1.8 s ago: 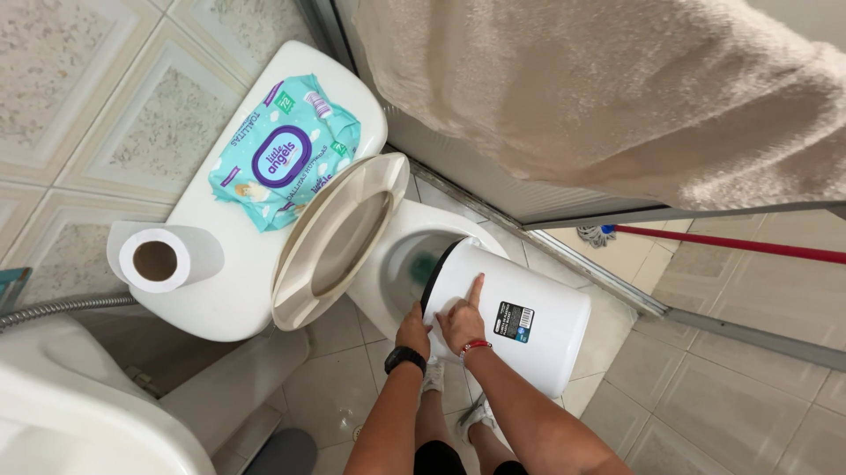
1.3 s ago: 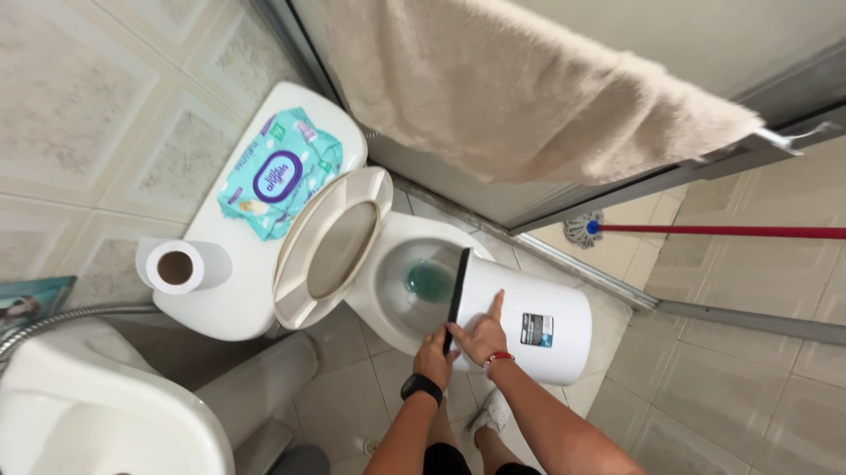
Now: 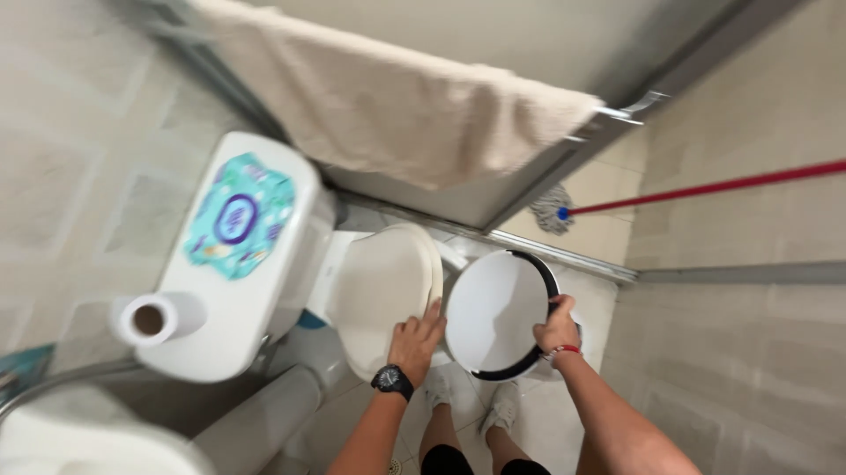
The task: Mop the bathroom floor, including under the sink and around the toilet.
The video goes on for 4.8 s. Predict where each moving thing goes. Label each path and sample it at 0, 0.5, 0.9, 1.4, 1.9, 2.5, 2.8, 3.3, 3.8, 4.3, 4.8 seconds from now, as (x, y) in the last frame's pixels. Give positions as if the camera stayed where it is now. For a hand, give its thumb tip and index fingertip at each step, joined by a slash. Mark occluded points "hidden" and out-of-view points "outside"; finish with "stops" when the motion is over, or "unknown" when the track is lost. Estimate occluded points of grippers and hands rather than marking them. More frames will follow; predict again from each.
white bucket with black handle: (505, 315) (563, 331) (575, 332) (587, 334) (595, 321) (605, 323) (623, 321) stops
white toilet seat with lid: (383, 301) (400, 294) (398, 291) (388, 273) stops
string mop with red handle: (687, 193) (687, 193) (687, 193) (687, 193) (687, 193) (687, 193) (687, 193) (815, 160) (620, 147) (629, 189) (674, 139)
left hand: (421, 343)/(439, 319) (471, 344)/(473, 332) (479, 349)/(475, 333) (501, 354)/(490, 341) (514, 342)/(510, 319) (537, 344)/(534, 321) (536, 331)/(535, 305) (688, 188)/(687, 146) outside outside outside
right hand: (539, 326)/(558, 299) (601, 375)/(614, 364) (604, 384)/(618, 375) (618, 375)/(628, 359) (595, 379)/(610, 374) (599, 383)/(613, 383) (619, 340)/(643, 341) outside (677, 116)/(680, 110) (651, 155)/(664, 165) (691, 90)/(697, 93)

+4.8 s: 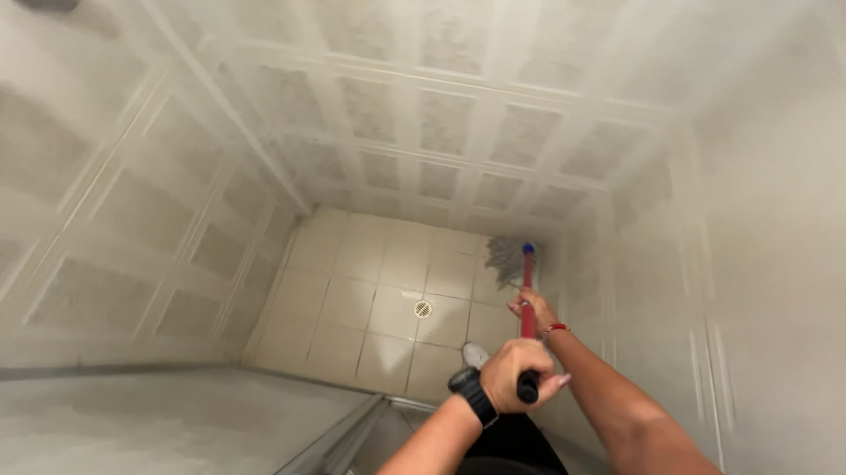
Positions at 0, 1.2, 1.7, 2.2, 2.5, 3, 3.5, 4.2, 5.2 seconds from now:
string mop with red handle: (527, 314) (371, 221) (349, 242) (314, 264) (337, 239) (368, 219) (353, 254) (342, 228) (451, 226)
left hand: (562, 374)/(537, 375) (393, 171)/(378, 194) (368, 172)/(356, 195) (299, 175)/(299, 194) (295, 156)/(296, 171) (354, 121)/(343, 149) (355, 140)/(340, 162) (339, 155)/(341, 169) (462, 117)/(445, 136)
right hand: (510, 299)/(516, 299) (345, 227)/(349, 223) (326, 248)/(333, 243) (306, 280)/(318, 269) (330, 243)/(344, 238) (352, 227)/(371, 217) (345, 269)/(360, 258) (330, 231)/(342, 224) (442, 225)/(453, 230)

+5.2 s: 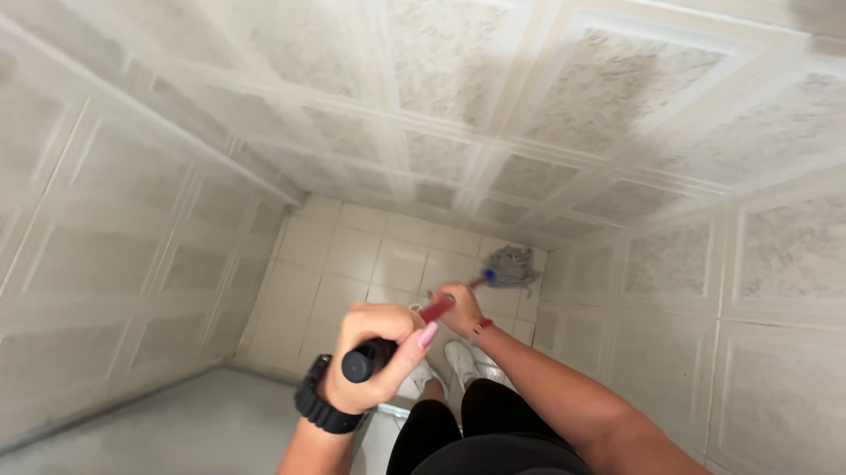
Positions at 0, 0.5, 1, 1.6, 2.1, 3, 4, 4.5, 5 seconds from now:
string mop with red handle: (438, 309) (321, 344) (385, 353) (448, 378) (358, 460) (516, 373) (471, 363) (333, 435) (310, 344)
left hand: (428, 332)/(404, 358) (336, 390)/(321, 422) (330, 375)/(326, 419) (460, 451)/outside outside (554, 453)/(513, 469) (513, 431)/(490, 469) outside (324, 407)/(318, 442)
right hand: (429, 299)/(442, 306) (309, 333)/(332, 325) (394, 340)/(402, 341) (432, 356)/(445, 358) (339, 423)/(364, 420) (489, 341)/(498, 349) (441, 337)/(446, 343) (339, 390)/(352, 386) (315, 329)/(322, 318)

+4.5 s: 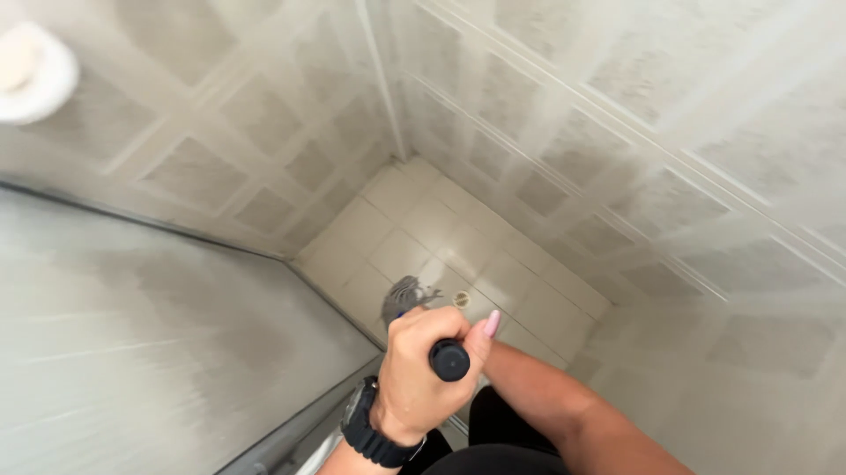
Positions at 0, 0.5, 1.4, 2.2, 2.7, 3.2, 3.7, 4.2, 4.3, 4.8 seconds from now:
string mop with red handle: (423, 321) (419, 247) (384, 318) (542, 396) (398, 440) (389, 459) (385, 428) (446, 445) outside outside
left hand: (492, 318)/(461, 346) (456, 276)/(439, 301) (411, 334)/(389, 364) outside outside outside outside outside outside outside
right hand: (409, 307)/(421, 310) (405, 251)/(415, 245) (382, 324)/(397, 320) (521, 367)/(531, 381) (384, 387)/(397, 393) (370, 414)/(379, 409) (370, 379)/(387, 385) (437, 414)/(449, 412) (454, 437)/(467, 436) outside

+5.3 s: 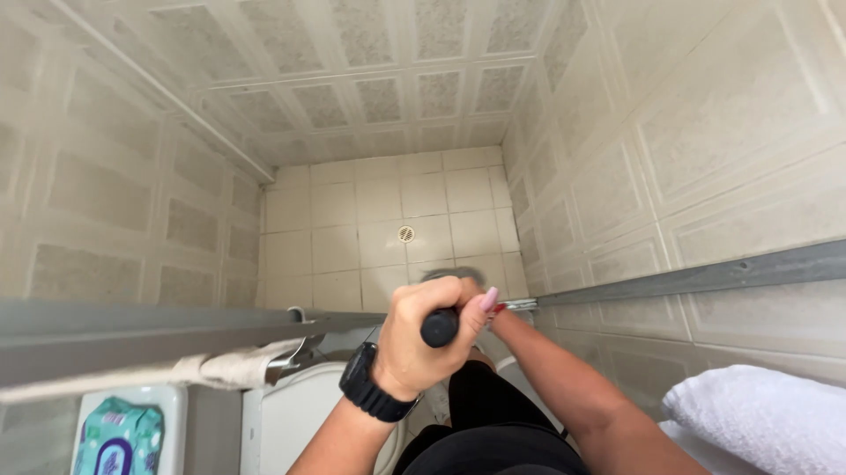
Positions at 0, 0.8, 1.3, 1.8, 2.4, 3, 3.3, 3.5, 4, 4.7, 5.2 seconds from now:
string mop with red handle: (447, 301) (484, 206) (399, 252) (440, 216) (362, 255) (467, 195) (493, 190) (494, 213) (485, 150) (458, 125) (460, 94)
left hand: (497, 292)/(477, 314) (541, 229)/(517, 238) (476, 214)/(455, 232) (415, 211)/(413, 216) (444, 240)/(409, 252) (474, 189)/(467, 199) (503, 113)/(497, 144) (508, 113)/(497, 145) (518, 126)/(501, 143) (503, 15)/(475, 56) outside/(470, 42)
right hand: (446, 292)/(446, 297) (462, 224)/(468, 207) (379, 274)/(393, 272) (440, 224)/(449, 220) (344, 278)/(351, 266) (457, 203)/(469, 202) (473, 220)/(485, 226) (478, 236)/(486, 244) (462, 177)/(472, 167) (440, 149)/(448, 142) (432, 153)/(433, 139)

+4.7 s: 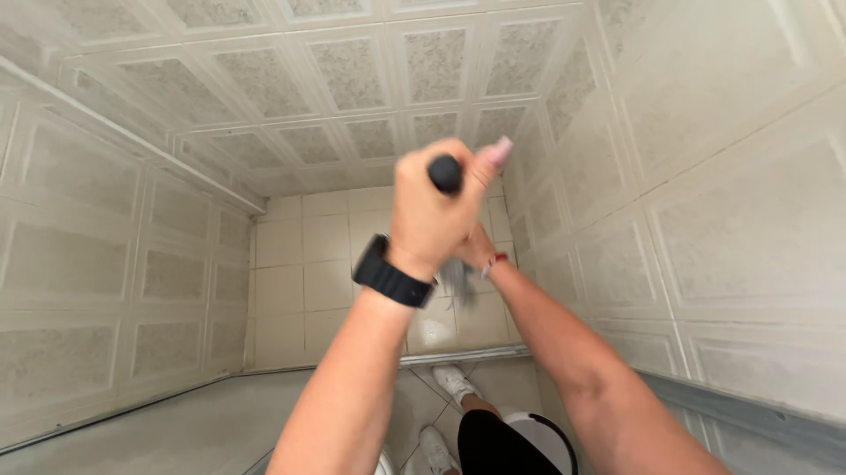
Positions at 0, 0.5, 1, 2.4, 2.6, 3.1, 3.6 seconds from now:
string mop with red handle: (452, 231) (454, 190) (426, 232) (433, 237) (458, 244) (466, 399) (395, 391)
left hand: (503, 153)/(469, 191) (502, 131)/(463, 174) (468, 140)/(439, 191) (475, 250)/(459, 271) (467, 246)/(453, 275) (526, 467)/outside (441, 380)/(426, 397)
right hand: (433, 235)/(443, 222) (425, 230)/(426, 212) (410, 262)/(415, 255) (410, 236)/(427, 240) (443, 238)/(456, 248) (419, 364)/(430, 330) (480, 412)/(491, 382)

